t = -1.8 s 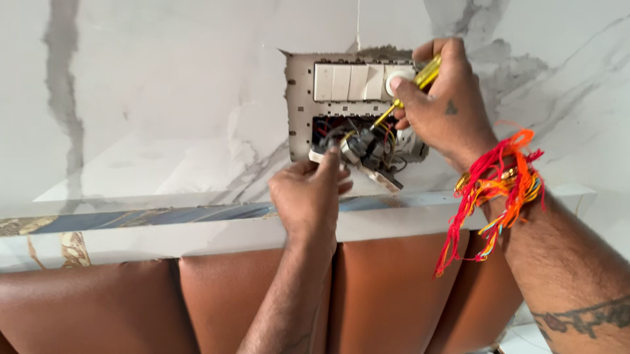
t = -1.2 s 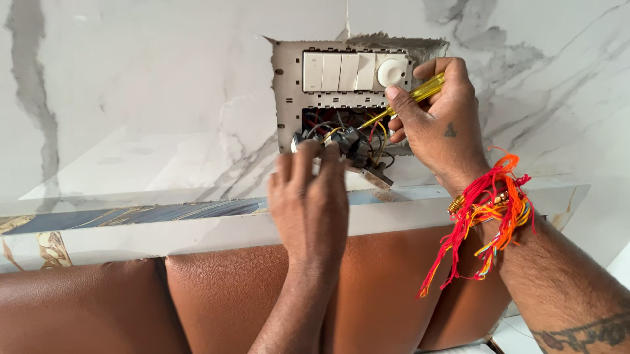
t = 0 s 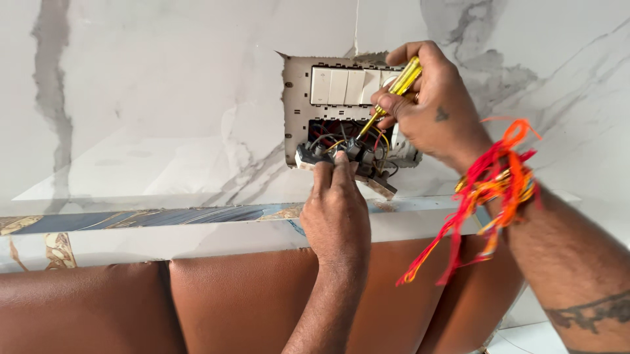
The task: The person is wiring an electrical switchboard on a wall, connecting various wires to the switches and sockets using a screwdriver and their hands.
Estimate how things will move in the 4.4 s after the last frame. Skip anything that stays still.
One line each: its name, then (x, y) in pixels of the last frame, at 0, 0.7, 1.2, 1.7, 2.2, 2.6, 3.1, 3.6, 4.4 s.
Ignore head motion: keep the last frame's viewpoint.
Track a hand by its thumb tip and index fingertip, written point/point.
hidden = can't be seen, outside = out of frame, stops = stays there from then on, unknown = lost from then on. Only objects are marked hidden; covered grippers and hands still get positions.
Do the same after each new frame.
yellow screwdriver: (389, 99) (375, 100) (378, 91) (374, 105) (374, 100) (358, 120) (360, 133) (366, 124) (357, 139)
left hand: (350, 168)/(339, 155) (346, 170)/(337, 158) (349, 168)/(340, 160) (347, 165)/(336, 159) (348, 163)/(338, 158) (344, 162)/(333, 158) (340, 164)/(332, 156) (343, 168)/(328, 149) (347, 163)/(334, 153)
right hand: (376, 97)/(388, 66) (369, 94)/(383, 65) (369, 92)/(386, 55) (358, 103)/(380, 74) (359, 104)/(377, 75) (365, 125)/(384, 104) (366, 126)/(394, 120) (371, 140)/(377, 119) (369, 149)/(393, 133)

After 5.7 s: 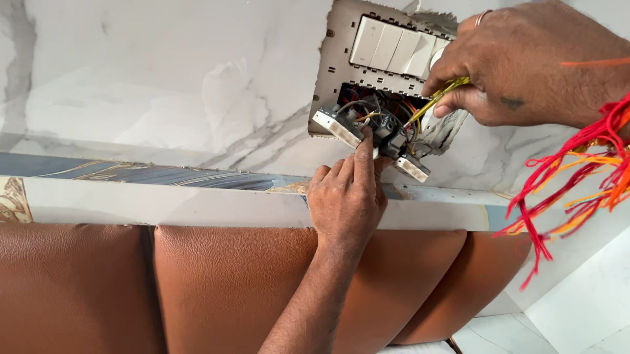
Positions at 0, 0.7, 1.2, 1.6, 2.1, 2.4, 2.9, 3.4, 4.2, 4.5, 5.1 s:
yellow screwdriver: (439, 94) (437, 98) (418, 113) (433, 98) (436, 100) (440, 101) (446, 101) (430, 105) (421, 115) (449, 115) (466, 87)
white socket module: (338, 125) (338, 125) (338, 125) (338, 125) (338, 125) (338, 125) (338, 125) (338, 125) (338, 125) (338, 125) (343, 110)
white switch module with dark back: (382, 130) (381, 131) (383, 129) (386, 129) (388, 130) (387, 131) (389, 134) (385, 133) (386, 130) (384, 149) (379, 132)
left hand: (370, 164)/(361, 128) (367, 166)/(362, 132) (371, 163)/(362, 131) (375, 163)/(367, 130) (376, 165)/(368, 131) (380, 163)/(368, 131) (376, 165)/(369, 131) (385, 161)/(368, 131) (369, 160)/(366, 131) (396, 177)/(374, 154) (346, 126)/(332, 101)
right hand: (444, 114)/(439, 97) (444, 119)/(446, 94) (433, 113)/(455, 95) (436, 123)/(441, 94) (450, 102)/(453, 93) (439, 121)/(447, 94) (447, 118)/(462, 99) (444, 112)/(461, 101) (458, 113)/(459, 105) (459, 129)/(475, 119) (460, 109)/(460, 80)

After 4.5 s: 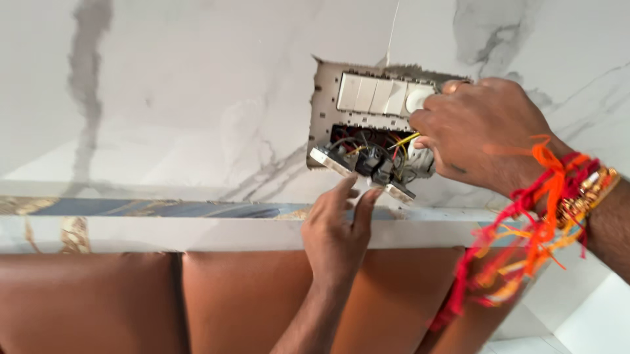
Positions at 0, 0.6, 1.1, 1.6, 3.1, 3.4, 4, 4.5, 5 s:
yellow screwdriver: (415, 135) (413, 116) (379, 118) (364, 121) (397, 130) (392, 134) (387, 135) (372, 138) (387, 135)
white socket module: (332, 160) (327, 137) (325, 134) (327, 138) (324, 135) (325, 135) stops
white switch module with dark back: (367, 166) (363, 150) stops
left hand: (376, 189)/(356, 171) (330, 149)/(320, 130) (331, 149)/(316, 125) (333, 150)/(321, 128) (329, 151)/(317, 129) (330, 151)/(314, 129) (330, 154)/(315, 130) stops
right hand: (426, 146)/(437, 137) (408, 133)/(410, 110) (376, 128)/(375, 112) (383, 125)/(379, 110) (387, 143)/(390, 127) (385, 147)/(383, 128) (385, 149)/(380, 129) (386, 156)/(379, 135) (381, 140)/(392, 129)

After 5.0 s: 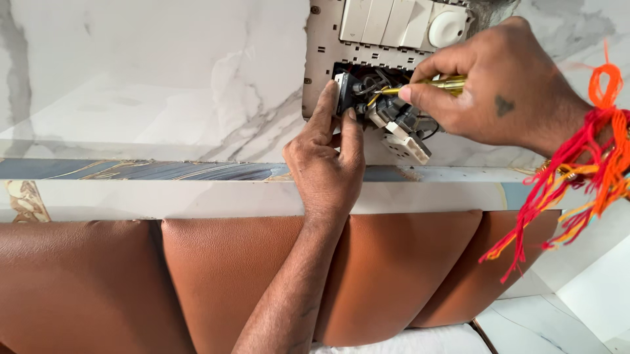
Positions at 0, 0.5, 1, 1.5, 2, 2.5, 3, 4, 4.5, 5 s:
yellow screwdriver: (417, 88) (422, 89) (446, 153) (468, 131) (426, 135) (433, 125) (462, 158) (477, 112) (425, 142) (428, 122)
white socket module: (344, 93) (343, 91) (354, 103) (361, 107) (334, 98) (347, 101) (349, 113) (344, 127) (352, 116) (353, 110)
white socket module: (411, 148) (411, 148) (431, 143) (457, 99) (423, 92) (427, 89) (434, 127) (419, 120) (422, 101) (421, 82)
left hand: (349, 114)/(330, 80) (351, 113)/(331, 80) (381, 124)/(346, 84) (377, 129)/(338, 83) (358, 112)/(323, 95) (365, 117)/(325, 95) (397, 132)/(323, 97) (388, 120)/(308, 89) (380, 124)/(326, 102) (378, 124)/(331, 100)
right hand: (410, 95)/(424, 80) (410, 105)/(424, 89) (420, 154)/(449, 158) (445, 108)/(465, 108) (418, 119)/(459, 72) (440, 109)/(457, 68) (455, 136)/(456, 105) (427, 98)/(443, 94) (411, 129)/(430, 81) (435, 110)/(429, 70)

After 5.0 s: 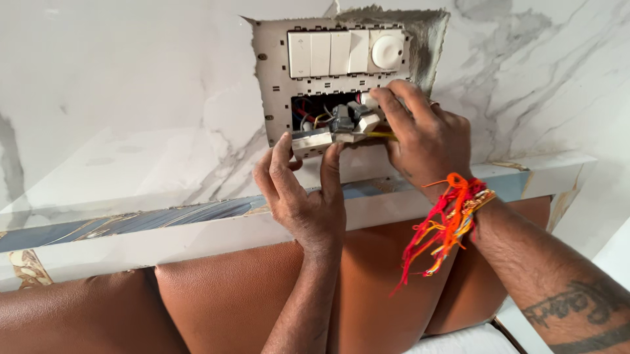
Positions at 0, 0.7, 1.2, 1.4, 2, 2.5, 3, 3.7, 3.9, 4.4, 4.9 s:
yellow screwdriver: (388, 136) (416, 65) (404, 68) (405, 74) (408, 91) (392, 100) (402, 105) (406, 139) (408, 144) (395, 153) (378, 126)
white socket module: (311, 140) (315, 136) (319, 133) (324, 134) (316, 132) (311, 134) (312, 102) (321, 125) (312, 131) (311, 111) (312, 111)
white switch module with dark back: (343, 128) (343, 128) (343, 128) (343, 128) (343, 128) (343, 128) (343, 128) (343, 128) (343, 128) (343, 128) (335, 107)
white switch module with dark back: (366, 120) (366, 120) (366, 120) (366, 120) (366, 120) (366, 120) (366, 120) (366, 120) (366, 120) (358, 101) (350, 96)
left hand: (338, 147)/(289, 135) (339, 146)/(291, 129) (346, 140)/(298, 130) (349, 141)/(301, 132) (338, 138)/(293, 128) (326, 141)/(284, 130) (320, 109)/(293, 88) (305, 143)/(314, 94) (311, 150)/(327, 120) (307, 137)/(310, 85) (308, 140)/(312, 88)
right hand: (392, 123)/(376, 90) (370, 99)/(406, 95) (372, 95)/(412, 87) (374, 96)/(410, 89) (383, 115)/(401, 107) (392, 118)/(399, 104) (378, 118)/(403, 112) (374, 121)/(395, 131) (371, 128)/(399, 139) (357, 139)/(371, 101) (337, 127)/(353, 82)

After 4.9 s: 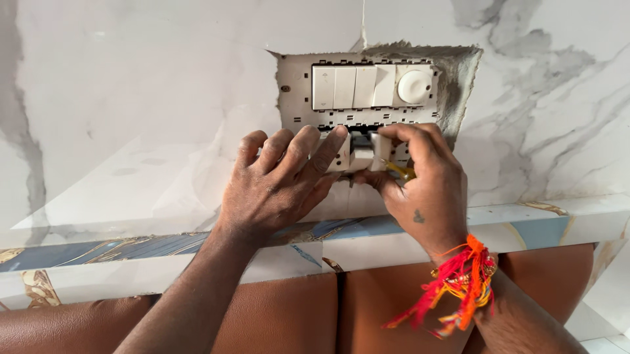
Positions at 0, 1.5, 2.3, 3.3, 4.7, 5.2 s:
yellow screwdriver: (406, 172) (402, 177) (373, 177) (345, 152) (326, 134) (402, 145)
white socket module: (339, 153) (335, 155) (330, 153) (317, 152) (320, 145) (320, 145)
white switch module with dark back: (362, 152) (359, 150) (351, 153) hidden hidden (354, 140)
white switch module with dark back: (381, 150) (380, 149) (360, 154) hidden hidden (374, 139)
left hand: (332, 179)/(340, 133) (325, 183)/(328, 138) (328, 182)/(325, 142) (304, 168)/(308, 125) (291, 177)/(286, 176) (302, 169)/(293, 173)
right hand: (363, 170)/(382, 128) (355, 161)/(382, 128) (343, 167)/(343, 132) (353, 158)/(339, 137) (332, 137)/(350, 139) (354, 166)/(393, 150)

